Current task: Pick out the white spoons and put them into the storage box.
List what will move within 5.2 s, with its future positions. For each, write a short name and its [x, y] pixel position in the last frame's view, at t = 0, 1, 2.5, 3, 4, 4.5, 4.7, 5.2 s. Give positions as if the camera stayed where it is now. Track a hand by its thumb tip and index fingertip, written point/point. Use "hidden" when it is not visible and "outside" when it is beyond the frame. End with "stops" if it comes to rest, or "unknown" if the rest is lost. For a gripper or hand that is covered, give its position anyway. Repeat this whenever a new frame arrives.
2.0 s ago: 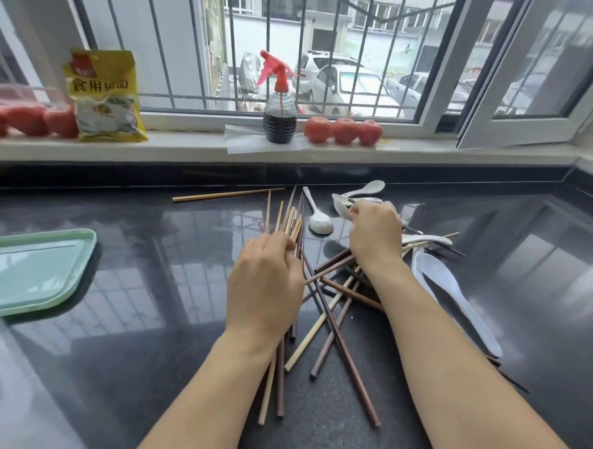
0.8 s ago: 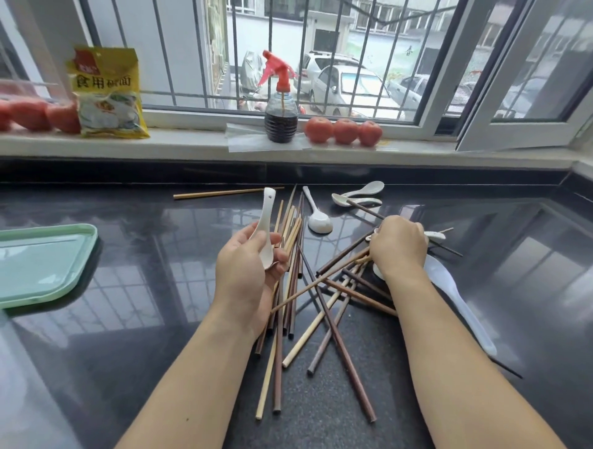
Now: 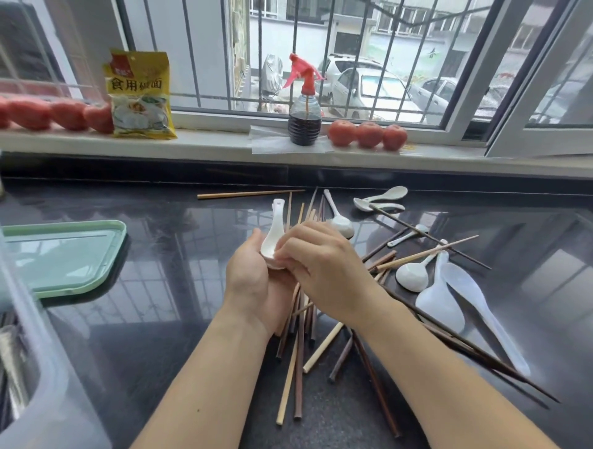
small white ceramic spoon: [275, 230] [273, 239] [266, 231] [283, 232] [296, 241] [300, 238] [300, 237] [295, 234]
small white ceramic spoon: [276, 236] [273, 240] [266, 231] [284, 231] [298, 243] [301, 239] [301, 239] [296, 236]
small white ceramic spoon: [375, 206] hidden [268, 233] [286, 232] [299, 242] [304, 238] [304, 238] [299, 234]
small white ceramic spoon: [389, 194] [389, 194] [376, 195] [364, 174] [300, 242] [304, 239] [304, 239] [299, 235]
small white ceramic spoon: [408, 236] [408, 236] [408, 236] [408, 236] [408, 236] [398, 240] [394, 241] [402, 237]
left hand: [258, 229]/[304, 233] [260, 231]/[281, 236] [266, 235]/[274, 226] [270, 217]/[289, 223] [292, 231]/[306, 233] [296, 228]/[311, 231] [296, 225]/[309, 230] [287, 223]/[303, 228]
right hand: [280, 249]/[285, 259] [342, 189]/[348, 195] [383, 206]/[369, 197] [371, 142]/[366, 150] [405, 229]/[389, 229] [404, 244]/[394, 239] [406, 239]/[390, 234] [385, 197]/[383, 202]

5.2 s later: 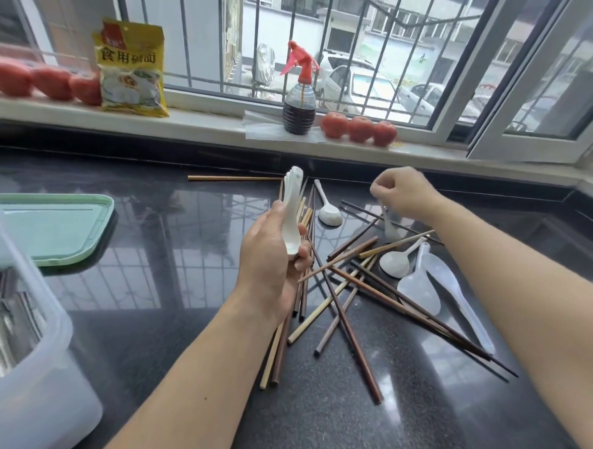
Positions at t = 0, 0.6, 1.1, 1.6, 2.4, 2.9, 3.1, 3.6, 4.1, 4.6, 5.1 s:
small white ceramic spoon: [289, 215] [315, 211] hidden hidden outside outside outside outside outside outside outside
small white ceramic spoon: [291, 215] [320, 211] hidden hidden outside outside outside outside outside outside outside
small white ceramic spoon: [293, 215] [324, 211] hidden hidden outside outside outside outside outside outside outside
small white ceramic spoon: [294, 215] [329, 212] hidden hidden outside outside outside outside outside outside outside
small white ceramic spoon: [389, 225] [344, 204] hidden hidden outside outside outside outside outside outside outside
left hand: [282, 203]/[297, 210] [348, 221]/[328, 203] unknown
right hand: [374, 188]/[372, 193] [343, 172]/[344, 183] unknown

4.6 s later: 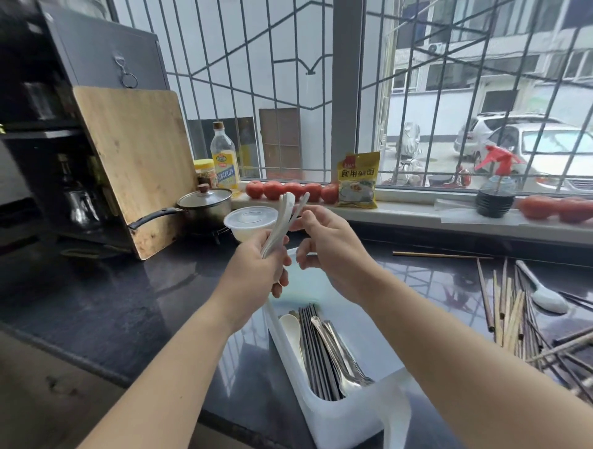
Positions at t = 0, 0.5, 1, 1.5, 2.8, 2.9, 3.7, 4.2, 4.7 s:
small white ceramic spoon: [277, 227] [310, 236] [306, 228] [234, 221] [263, 213] [264, 213] [278, 216] [287, 220] [270, 217]
small white ceramic spoon: [279, 227] [310, 236] [306, 228] [239, 218] [267, 211] [268, 211] [281, 214] [294, 219] [278, 215]
small white ceramic spoon: [281, 227] [311, 236] [306, 228] [246, 213] [272, 209] [273, 209] [288, 210] [305, 215] [302, 337]
small white ceramic spoon: [296, 213] [312, 236] [307, 229] [278, 271] [313, 350] [311, 347] hidden hidden hidden
left hand: [282, 246]/[290, 241] [285, 262]/[303, 247] [300, 227]/[325, 227] [260, 223]/[264, 227] [274, 223]/[271, 238] [277, 223]/[274, 238] [287, 228]/[283, 240] [295, 229]/[295, 250] [279, 228]/[281, 248]
right hand: [304, 212]/[287, 217] [305, 206]/[305, 225] [306, 207]/[313, 222] [269, 249]/[269, 266] [302, 319]/[302, 319] [296, 316]/[295, 317] [313, 286]/[313, 292] [307, 225]/[294, 234] [302, 310]/[306, 322]

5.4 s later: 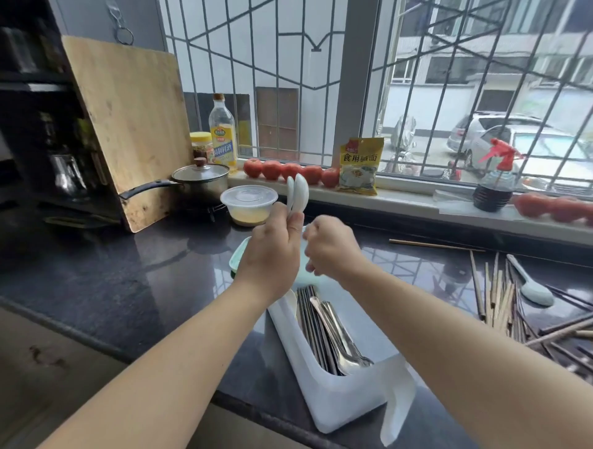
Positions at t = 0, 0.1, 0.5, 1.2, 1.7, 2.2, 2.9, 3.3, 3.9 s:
small white ceramic spoon: [290, 196] [293, 196] [303, 199] [308, 205] [311, 208] [305, 211] [301, 323] [291, 308] [293, 309]
small white ceramic spoon: [299, 195] [302, 197] [316, 195] [300, 323] [292, 310] hidden hidden hidden hidden
left hand: [297, 211]/[292, 230] [300, 211]/[294, 230] [306, 208]/[307, 228] [308, 218]/[297, 240] [309, 218]/[298, 238] [305, 218]/[298, 241] [286, 214]/[272, 213] [288, 217]/[273, 214] [291, 219]/[277, 219]
right hand: [313, 232]/[306, 248] [326, 192]/[314, 209] [311, 202]/[305, 195] [305, 297]/[305, 304] [305, 296]/[298, 304] [301, 209]/[302, 230] [293, 292]/[298, 305] [294, 296]/[296, 304] [300, 286]/[299, 295]

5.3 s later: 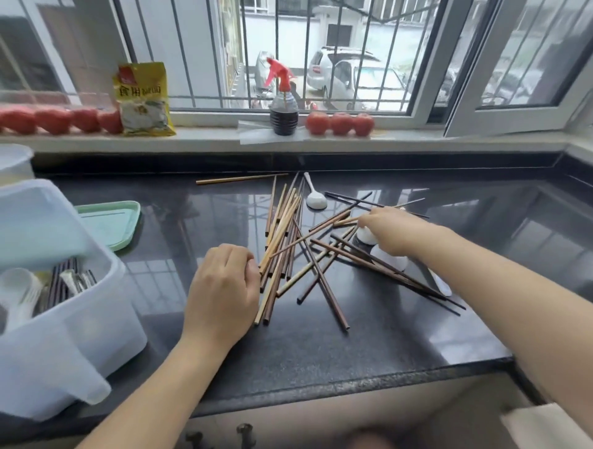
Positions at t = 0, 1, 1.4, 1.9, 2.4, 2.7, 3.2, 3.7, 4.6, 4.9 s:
long white spoon with printed bowl: [370, 232] [346, 178] [258, 218] [197, 211] [203, 211] [197, 216] outside outside outside outside
long plain white spoon: [314, 195] [314, 195] [314, 195] [311, 193] [308, 172] [263, 149] outside outside outside outside
left hand: [247, 262]/[249, 267] [258, 258]/[248, 247] [239, 251]/[238, 270] [205, 241]/[213, 262] [210, 241]/[216, 262] [214, 240]/[227, 264] outside outside outside outside
right hand: [385, 230]/[365, 227] [362, 161]/[367, 149] [274, 223]/[263, 216] [306, 199]/[317, 189] [309, 168]/[311, 179] [277, 148]/[266, 146] outside [17, 291]/[54, 287] [13, 130]/[31, 169] outside

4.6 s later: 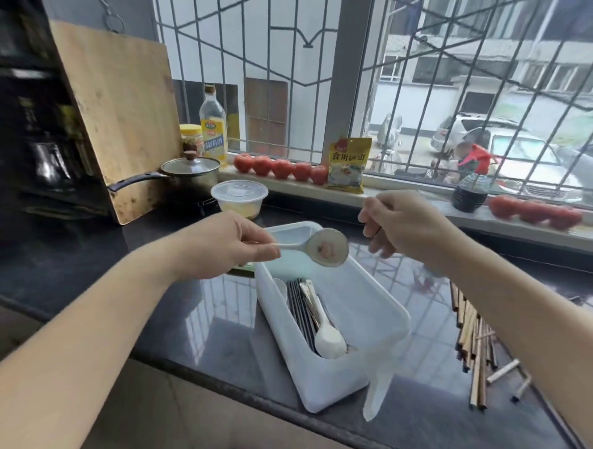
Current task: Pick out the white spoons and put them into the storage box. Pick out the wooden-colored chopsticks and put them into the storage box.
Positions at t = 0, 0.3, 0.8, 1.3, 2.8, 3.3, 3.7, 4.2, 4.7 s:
long white spoon with printed bowl: [313, 247] [323, 246] [300, 220] [312, 288] [298, 298] hidden hidden hidden hidden
translucent plastic storage box: [327, 317] [327, 317] [327, 317] [327, 317] [283, 300] [268, 292] stops
light wooden chopstick: hidden hidden hidden hidden hidden hidden [490, 314] [479, 303] [419, 273]
left hand: [282, 251]/[285, 256] [308, 243]/[311, 246] [286, 253]/[297, 243] [272, 246]/[276, 251] [247, 258]/[263, 257] [424, 332]/[440, 317] [380, 344]/[383, 334] [381, 340]/[386, 331] [402, 314]/[413, 330]
right hand: [365, 202]/[360, 227] [328, 255]/[331, 269] [298, 223]/[303, 239] [300, 275]/[302, 270] [360, 254]/[351, 264] [468, 360]/[456, 370] [494, 306]/[508, 330] [492, 312]/[494, 317] [408, 302]/[403, 312]

